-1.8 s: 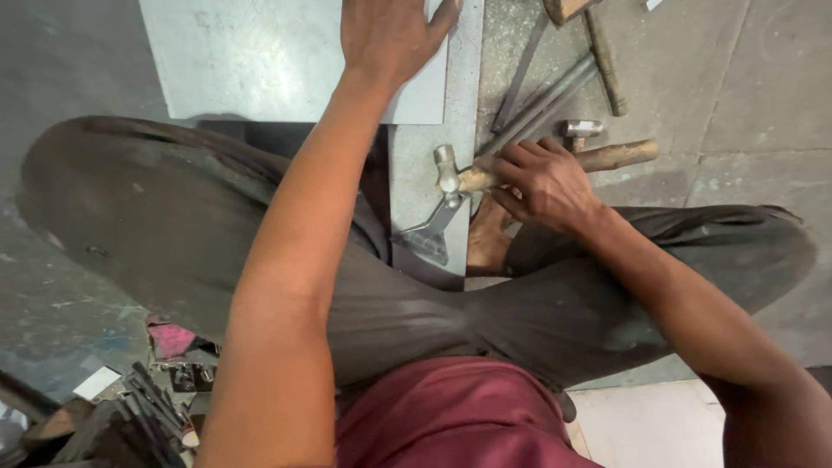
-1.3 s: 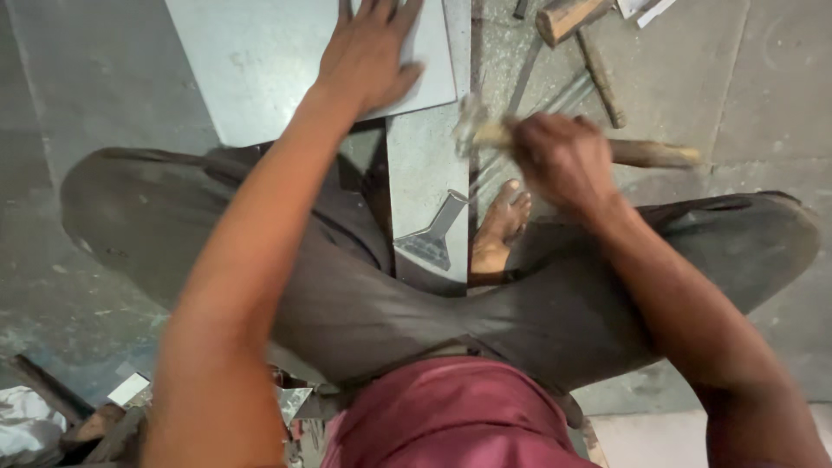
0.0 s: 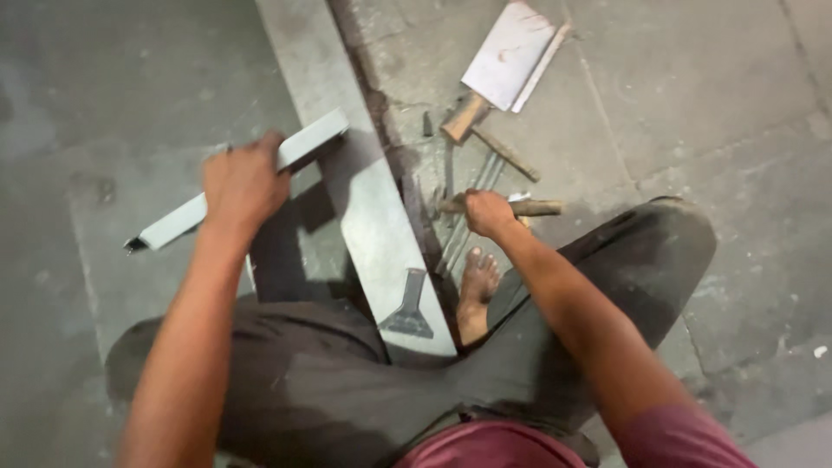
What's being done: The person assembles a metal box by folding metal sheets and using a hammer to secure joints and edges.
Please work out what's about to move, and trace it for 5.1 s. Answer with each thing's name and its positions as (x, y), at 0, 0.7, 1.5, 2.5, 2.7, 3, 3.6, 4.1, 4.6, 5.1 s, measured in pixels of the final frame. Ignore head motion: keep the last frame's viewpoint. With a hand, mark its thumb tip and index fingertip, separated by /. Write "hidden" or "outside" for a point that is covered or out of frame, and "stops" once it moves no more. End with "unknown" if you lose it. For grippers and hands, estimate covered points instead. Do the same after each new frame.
large grey folded metal sheet: (241, 182) (238, 128) (177, 117) (512, 44) (468, 74) (448, 79) (444, 87) (448, 90) (499, 97) (497, 96)
small rusty folded metal sheet: (514, 56) (525, 48) (358, 135) (339, 127) (337, 119) (334, 105) (331, 108) (331, 113) stops
left hand: (277, 166)/(277, 148) (258, 162)/(248, 140) (147, 156)/(141, 135) (378, 130)/(339, 97) (366, 120)/(339, 94) (375, 119)/(339, 94) (372, 121)/(338, 98) stops
right hand: (471, 214)/(461, 202) (549, 112)/(542, 92) (395, 91)/(398, 104) (507, 102)/(506, 79) (471, 125)/(470, 116) (456, 130)/(452, 126) (455, 132)/(452, 133) (452, 132)/(451, 129) (508, 118)/(484, 120) (389, 169)/(392, 172)

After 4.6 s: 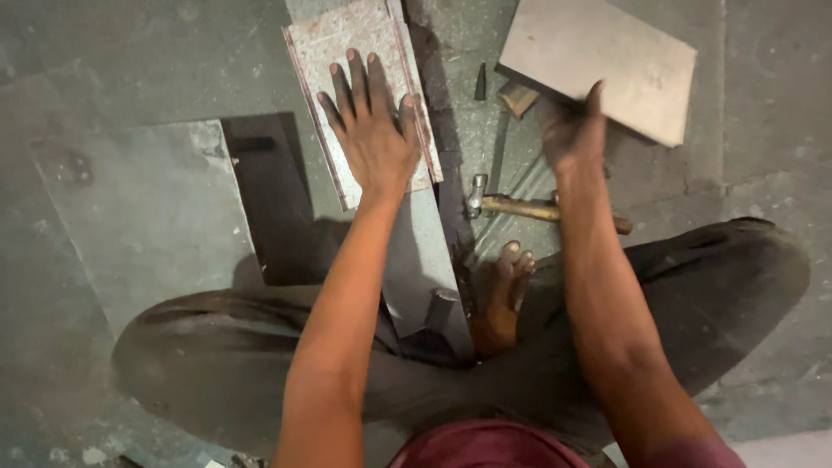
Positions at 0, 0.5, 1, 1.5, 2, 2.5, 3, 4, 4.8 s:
small rusty folded metal sheet: (361, 99) (363, 104) (364, 107) (358, 102) (388, 84) (350, 114) (380, 172) (366, 178) (360, 153)
ball-peen hammer with wooden handle: (539, 211) (539, 211) (539, 211) (544, 218) (548, 204) (544, 158) (512, 148) (446, 166) (516, 164)
left hand: (409, 95)/(369, 56) (408, 98)/(371, 57) (411, 102)/(372, 60) (324, 109)/(307, 115) (345, 116)/(338, 105) (301, 145)/(276, 104) (377, 188)/(365, 116) (408, 205)/(376, 108) (346, 125)/(315, 112)
right hand: (600, 80)/(564, 73) (429, 144)/(432, 142) (430, 147)/(428, 146) (500, 211)/(511, 188) (515, 187)/(517, 180) (527, 156)/(544, 140) (493, 153)/(518, 105) (429, 159)/(447, 102) (495, 165)/(529, 110)

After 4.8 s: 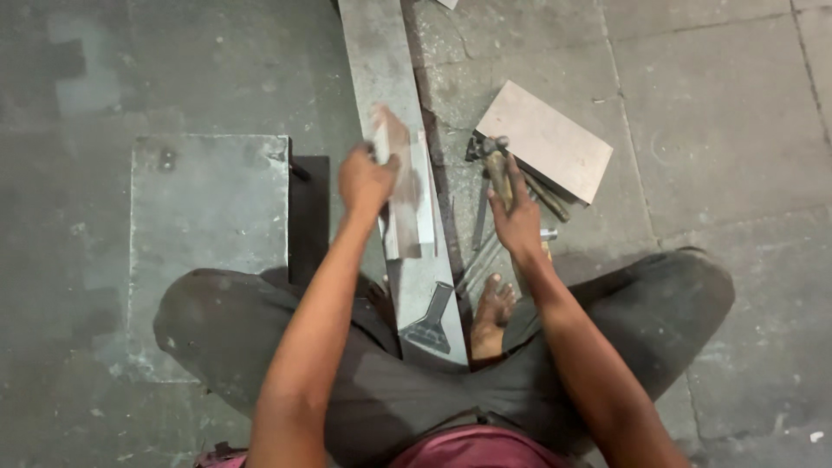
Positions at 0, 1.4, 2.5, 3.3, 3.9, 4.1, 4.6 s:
large grey folded metal sheet: (545, 140) (545, 140) (573, 137) (498, 142) stops
small rusty folded metal sheet: (398, 182) (439, 159) (405, 152) (390, 150) stops
ball-peen hammer with wooden handle: (504, 192) (504, 175) (504, 239) stops
left hand: (394, 160)/(372, 153) (451, 132)/(431, 117) (448, 161)/(435, 126) (430, 156)/(407, 128) stops
right hand: (491, 194)/(512, 157) (482, 183)/(489, 145) (585, 167)/(583, 164) (510, 168)/(507, 160) stops

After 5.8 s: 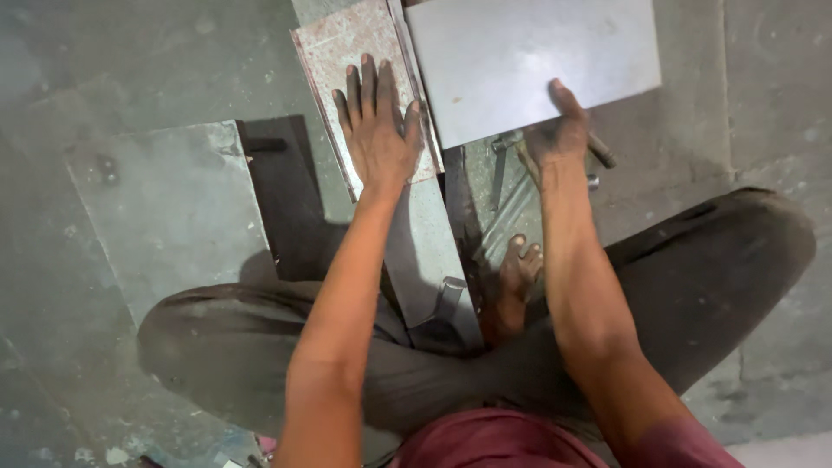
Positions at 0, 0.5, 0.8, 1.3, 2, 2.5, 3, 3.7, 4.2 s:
large grey folded metal sheet: (536, 58) (584, 28) stops
small rusty folded metal sheet: (367, 95) (355, 60) (379, 146) (364, 137) (361, 137) (360, 138) (355, 134) (355, 122) (352, 122)
ball-peen hammer with wooden handle: (530, 166) (538, 168) (543, 160) (371, 186) (427, 165) (427, 134) (456, 230) (436, 248) (426, 145)
left hand: (413, 102)/(382, 61) (327, 97)/(316, 87) (329, 146)/(350, 110) (349, 128)/(325, 142) (347, 130)/(324, 139) (347, 127)/(319, 135) (341, 124)/(322, 125) (344, 116)/(326, 117) (338, 110)/(323, 112)
right hand: (553, 85)/(546, 77) (525, 141)/(547, 138) (534, 155)/(551, 139) (409, 144)/(329, 130) (444, 145)/(463, 102) (434, 128)/(431, 72) (467, 215)/(483, 194) (447, 233)/(451, 197) (428, 142)/(435, 87)

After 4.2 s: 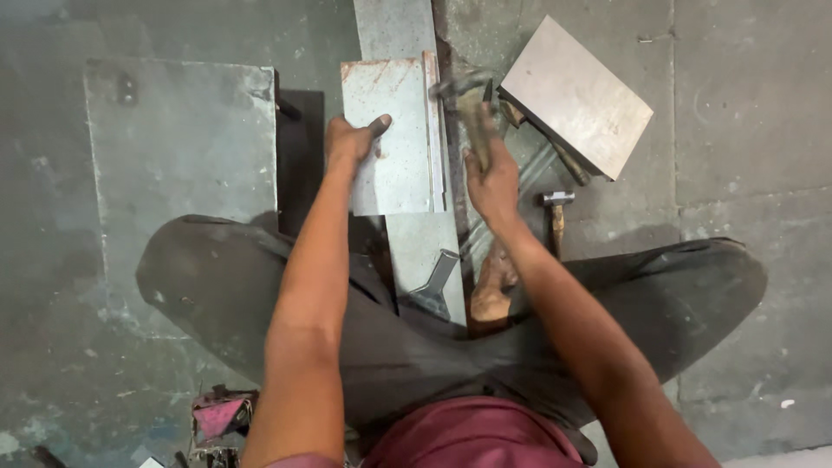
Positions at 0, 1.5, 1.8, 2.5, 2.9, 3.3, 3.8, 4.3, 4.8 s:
large grey folded metal sheet: (576, 97) (576, 97) (576, 97) (576, 97) (576, 97) (576, 97) (576, 97) (576, 97) (571, 128)
small rusty folded metal sheet: (394, 135) (428, 80) (430, 80) (337, 113) (348, 138) (339, 132) (333, 128) (335, 133) (434, 52)
ball-peen hammer with wooden handle: (482, 143) (497, 203) (499, 198) (477, 187) (427, 216) (413, 205) (412, 216) (458, 238) (483, 258)
left hand: (387, 121)/(367, 124) (434, 52)/(413, 30) (432, 57)/(410, 39) (331, 111)/(283, 93) (343, 125)/(303, 124) (333, 120)/(287, 123) (330, 120)/(285, 125) (310, 111)/(286, 126) (421, 54)/(396, 61)
right hand: (468, 154)/(483, 110) (488, 212)/(484, 171) (492, 212)/(498, 170) (482, 203)/(482, 158) (427, 224)/(410, 185) (421, 218)/(399, 184) (419, 220)/(390, 191) (454, 253)/(441, 218) (565, 149)/(539, 157)

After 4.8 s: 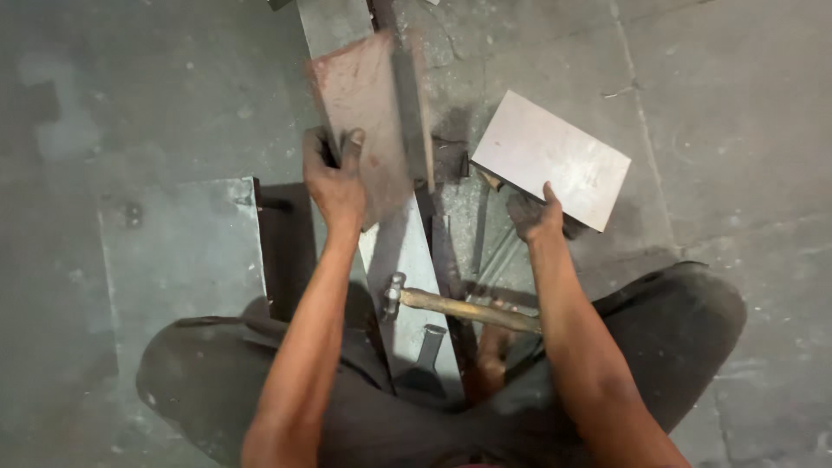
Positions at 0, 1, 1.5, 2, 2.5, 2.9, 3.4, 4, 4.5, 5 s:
large grey folded metal sheet: (551, 160) (519, 135) (492, 148) (491, 150) (491, 153) (494, 151) (494, 152) (498, 158) stops
small rusty folded metal sheet: (373, 127) (376, 179) (372, 173) (371, 170) (371, 172) (374, 174) stops
left hand: (358, 133)/(340, 139) (401, 170)/(378, 141) (409, 169)/(376, 138) (409, 168)/(376, 137) (420, 173)/(374, 137) (421, 174)/(378, 139) (421, 173)/(380, 142) (389, 165)/(365, 146) (395, 166)/(365, 146) (396, 166)/(366, 145)
right hand: (548, 181)/(527, 189) (515, 171)/(514, 157) (494, 183)/(488, 172) (491, 184)/(487, 173) (492, 187)/(487, 175) stops

